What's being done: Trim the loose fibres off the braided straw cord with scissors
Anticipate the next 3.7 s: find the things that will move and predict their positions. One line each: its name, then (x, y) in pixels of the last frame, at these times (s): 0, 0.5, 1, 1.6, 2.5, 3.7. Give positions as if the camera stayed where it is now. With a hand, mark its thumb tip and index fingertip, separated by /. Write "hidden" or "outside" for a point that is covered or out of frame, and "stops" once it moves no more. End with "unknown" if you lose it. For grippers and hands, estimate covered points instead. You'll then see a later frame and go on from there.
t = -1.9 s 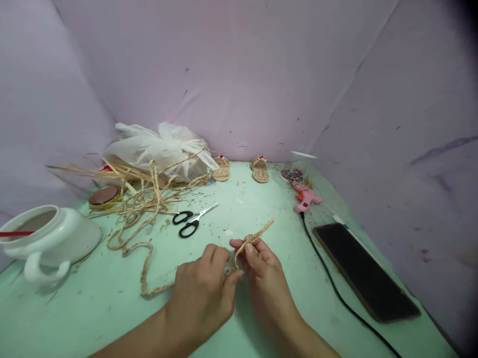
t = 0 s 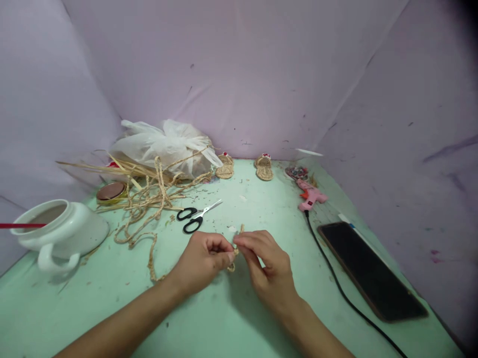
braided straw cord: (235, 253) (245, 248) (230, 231) (233, 242) (239, 248) (241, 247)
left hand: (237, 259)/(233, 262) (239, 251)/(238, 245) (205, 225)/(189, 249) (228, 248)/(232, 245) (236, 249)/(231, 254) (234, 256)/(232, 266)
right hand: (245, 250)/(231, 244) (255, 240)/(247, 229) (265, 233)/(259, 230) (244, 243)/(240, 240) (253, 234)/(251, 230) (263, 231)/(263, 227)

